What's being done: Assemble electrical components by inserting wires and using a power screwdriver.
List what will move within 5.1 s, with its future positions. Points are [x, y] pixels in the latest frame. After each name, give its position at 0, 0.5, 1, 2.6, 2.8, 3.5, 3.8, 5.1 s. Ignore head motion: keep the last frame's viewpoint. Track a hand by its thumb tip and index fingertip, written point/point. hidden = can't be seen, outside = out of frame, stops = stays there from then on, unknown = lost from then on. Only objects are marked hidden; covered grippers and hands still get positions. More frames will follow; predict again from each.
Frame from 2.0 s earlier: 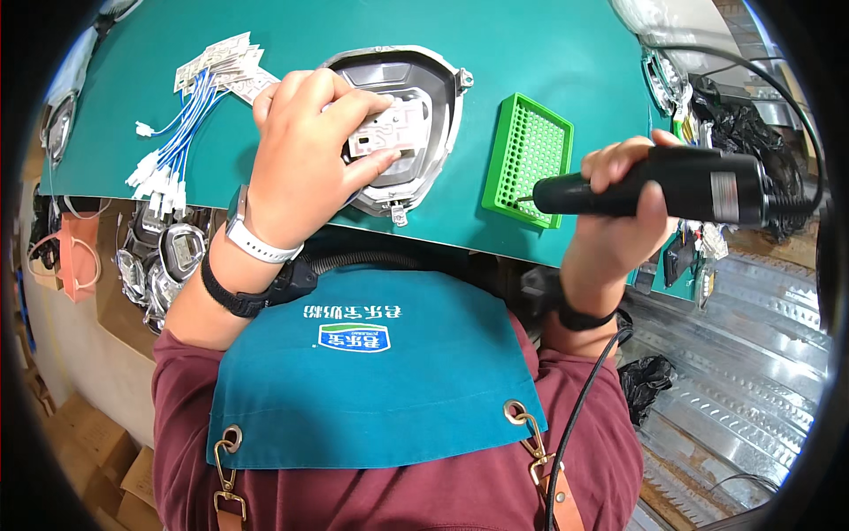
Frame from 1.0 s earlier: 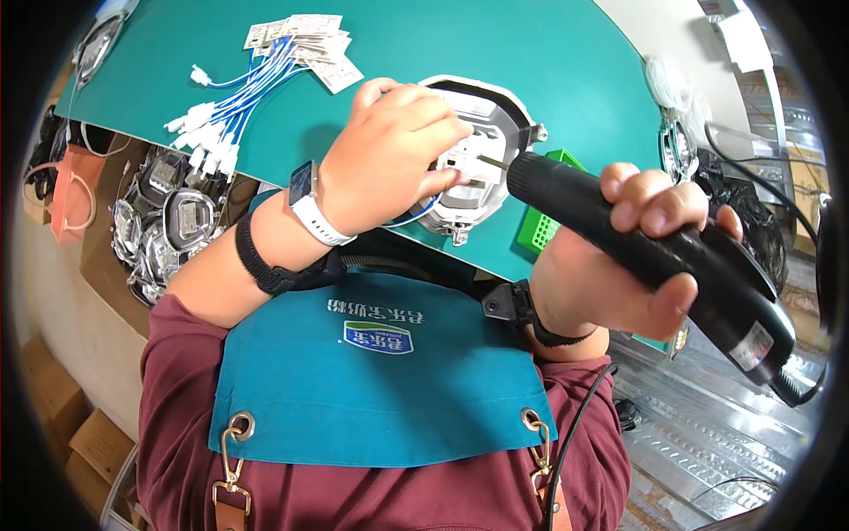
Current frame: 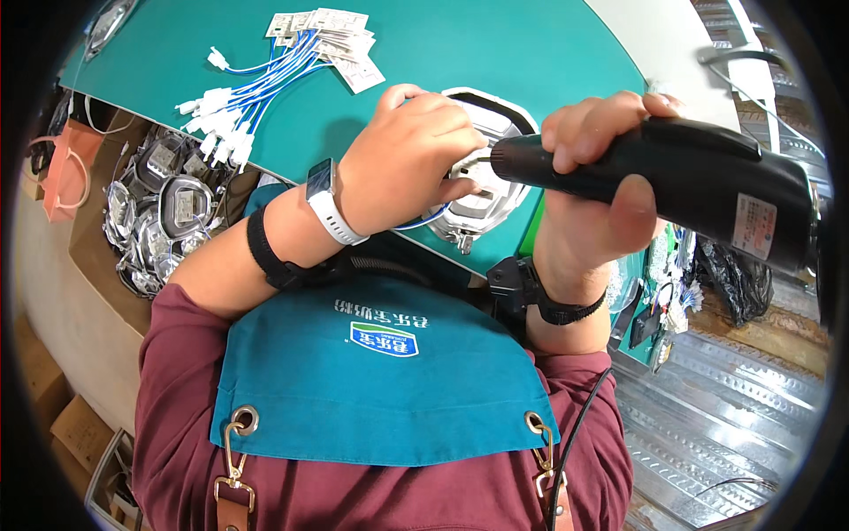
black power screwdriver: [663, 179] [671, 304] [662, 281] [657, 314] [660, 313] [667, 321] [677, 320] [652, 182]
white circuit board with blue wire: [470, 170] [488, 144] [482, 174] hidden hidden hidden hidden hidden
white circuit board with blue wire: hidden hidden hidden hidden hidden outside outside [467, 176]
left hand: [466, 183]/[480, 147] [484, 168]/[490, 124] [476, 132]/[491, 92] [100, 136]/[98, 138] [198, 19]/outside outside outside [457, 192]/[466, 160]
right hand: [644, 194]/[648, 81] [696, 328]/[716, 278] [667, 289]/[679, 244] [665, 317]/[688, 280] [673, 327]/[697, 288] [677, 344]/[710, 293] [697, 356]/[728, 299] [618, 179]/[644, 117]

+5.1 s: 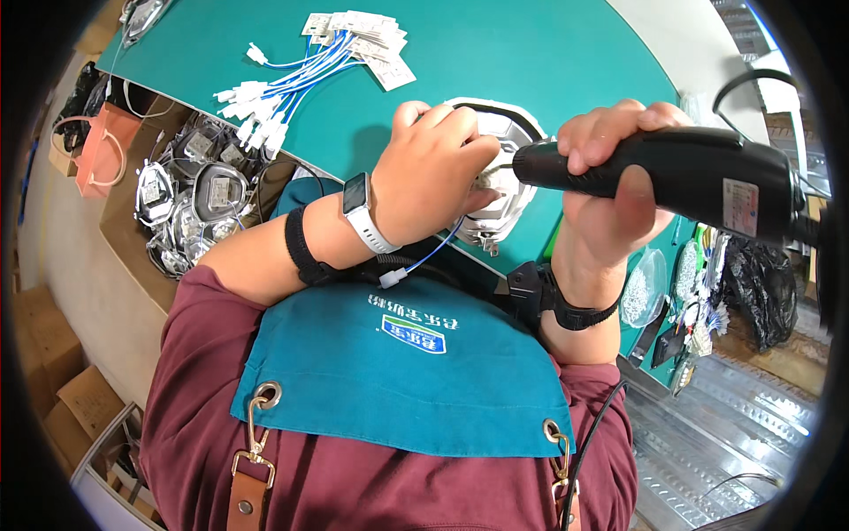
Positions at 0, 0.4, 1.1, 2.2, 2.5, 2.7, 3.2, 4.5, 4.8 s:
black power screwdriver: [663, 173] [701, 304] [687, 268] [658, 236] [646, 215] [638, 199] [673, 256] [679, 259] [673, 269]
chrome lamp housing: [488, 170] [488, 170] [488, 170] [488, 170] [488, 170] [488, 170] [488, 170] [164, 192] [157, 198]
white circuit board with blue wire: [491, 175] [495, 176] [511, 190] [498, 191] [496, 189] [494, 187] [497, 191] hidden [156, 187]
left hand: [481, 191]/[490, 159] [480, 198]/[488, 160] [482, 208]/[497, 170] [490, 212]/[501, 173] [488, 210]/[501, 175] [490, 209]/[498, 175] [492, 213]/[493, 177] [164, 200]/[164, 194] [283, 202]/[264, 186]
right hand: [627, 168]/[654, 109] [732, 347]/[761, 272] [690, 270]/[702, 229] [688, 268]/[722, 175] [665, 222]/[694, 142] [638, 218]/[665, 125] [699, 318]/[747, 199] [678, 240]/[688, 233] [677, 251]/[678, 244]

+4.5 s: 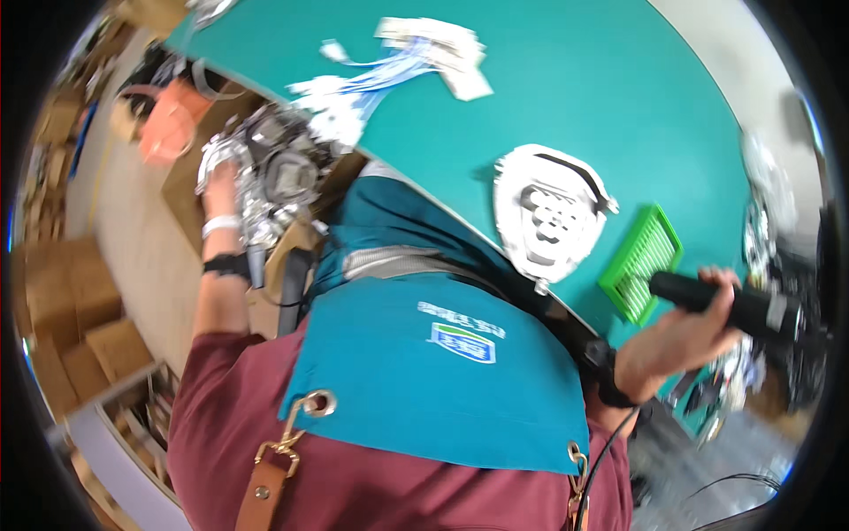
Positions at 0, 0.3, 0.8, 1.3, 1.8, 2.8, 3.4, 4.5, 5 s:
black power screwdriver: [727, 303] [719, 312] [722, 306] [730, 302] [729, 287] [737, 323] [737, 393] [718, 253] [712, 209]
white circuit board with blue wire: hidden hidden hidden hidden hidden hidden [457, 5] [555, 220] [550, 219]
left hand: [231, 173]/[231, 168] [350, 194]/[333, 175] [257, 151]/[248, 148] [273, 131]/[266, 132] [305, 89]/[310, 85] [325, 30]/[325, 14] [439, 16]/outside [531, 231]/[555, 206] [537, 231]/[552, 205]
right hand: [729, 282]/[738, 276] [726, 294]/[728, 287] [728, 292]/[733, 279] [732, 294]/[749, 267] [737, 279]/[750, 261] [744, 316]/[763, 291] [744, 411]/[773, 371] [701, 242]/[729, 182] [664, 209]/[693, 140]

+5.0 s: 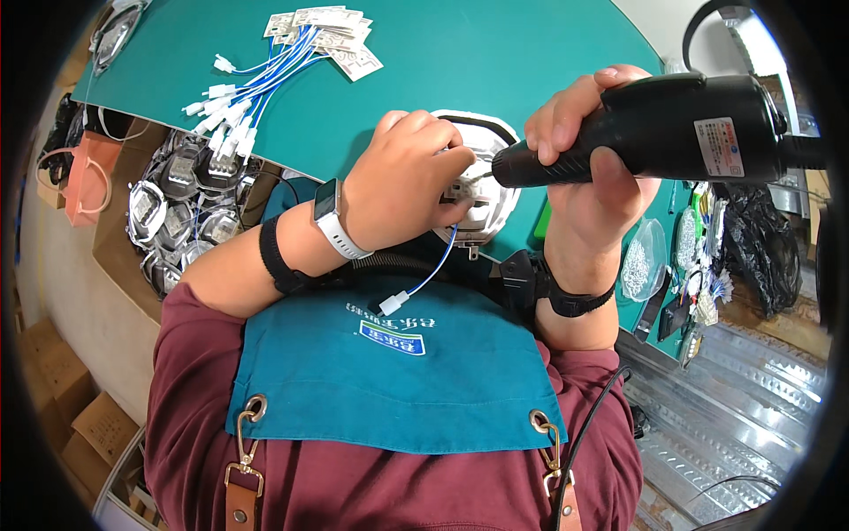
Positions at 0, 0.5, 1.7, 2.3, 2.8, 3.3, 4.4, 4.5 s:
black power screwdriver: [643, 137] [640, 127] [682, 241] [669, 248] [629, 194] [624, 114] [642, 273] [640, 272]
chrome lamp housing: [467, 177] [467, 177] [467, 177] [467, 177] [467, 177] [467, 177] [136, 249] [133, 246]
white circuit board with blue wire: [467, 183] [470, 183] [472, 178] [473, 180] [475, 182] [470, 183] [133, 250] [131, 248]
left hand: [456, 198]/[465, 168] [461, 199]/[469, 168] [461, 191]/[469, 150] [461, 197]/[465, 161] [461, 199]/[469, 166] [461, 202]/[465, 167] [121, 229]/[132, 226] [123, 227]/[133, 225]
right hand: [586, 147]/[608, 68] [594, 133]/[596, 59] [681, 226]/[706, 209] [694, 260]/[726, 198] [607, 189]/[654, 113] [559, 132]/[600, 59] [631, 301]/[620, 264] [630, 300]/[619, 263]

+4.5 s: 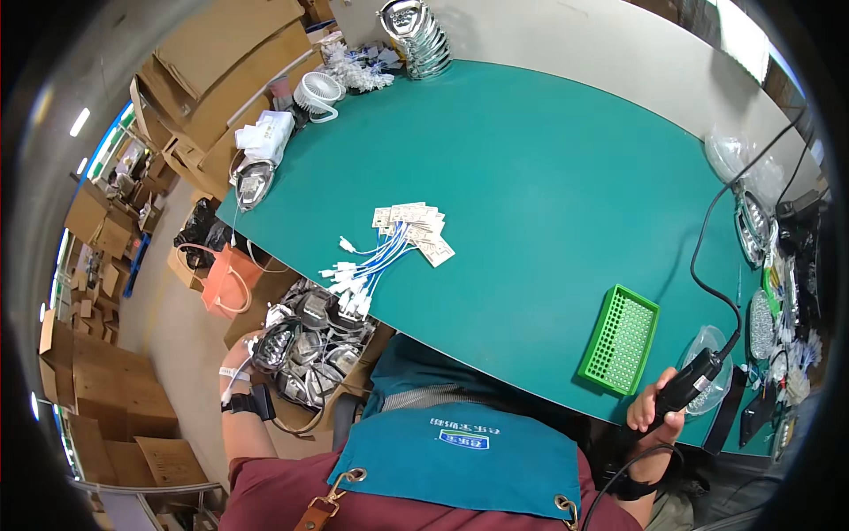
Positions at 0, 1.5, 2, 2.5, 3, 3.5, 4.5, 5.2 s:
black power screwdriver: [683, 385] [696, 389] [694, 372] [693, 368] [692, 365] [694, 368] [693, 371] [676, 374]
stack of chrome lamp housings: [417, 37] [428, 64] [429, 70] [428, 70] [428, 68] [424, 66] [421, 57] [418, 56]
left hand: [268, 330]/[276, 332] [420, 74]/[407, 68] [419, 75]/[407, 71] [419, 78]/[407, 81] [420, 73]/[408, 74] [419, 77]/[408, 81] [412, 78]/[414, 83] [411, 107]/[412, 109]
right hand: [672, 414]/[665, 383] [688, 411]/[679, 390] [692, 390]/[678, 379] unknown

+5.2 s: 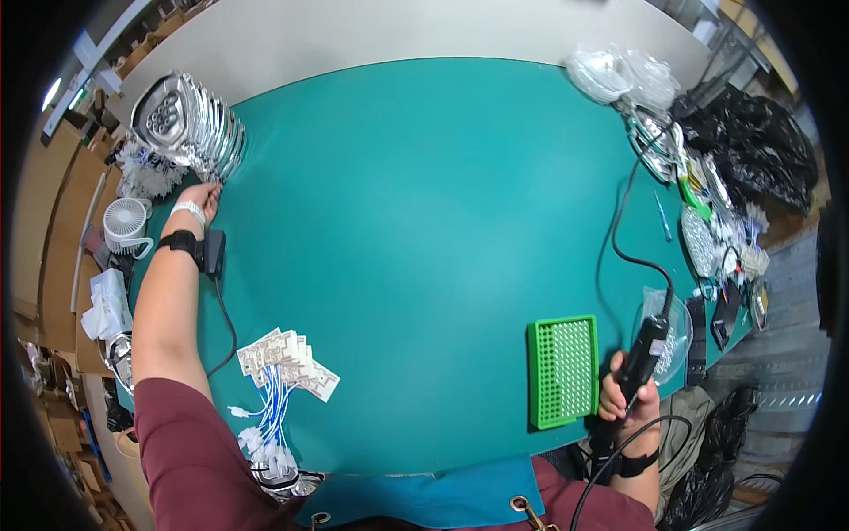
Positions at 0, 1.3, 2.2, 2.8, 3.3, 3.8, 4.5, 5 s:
black power screwdriver: [637, 368] [622, 378] [633, 375] [629, 385] [628, 382] [629, 383] [627, 386] hidden
stack of chrome lamp housings: [192, 126] [173, 341] [209, 361] [209, 361] [209, 361] [209, 361] hidden hidden
small white circuit board with wire: hidden hidden hidden [291, 508] [338, 366] [318, 371] stops
left hand: [215, 182]/[217, 185] [217, 345]/[222, 343] [304, 391]/[298, 386] [276, 519]/[277, 507] [330, 336]/[344, 312] [183, 504]/[197, 515] [284, 372]/[325, 381] [289, 367]/[324, 372]
right hand: [646, 389]/[618, 365] [641, 368]/[618, 338] [648, 367]/[626, 331] [648, 381]/[626, 339] stops

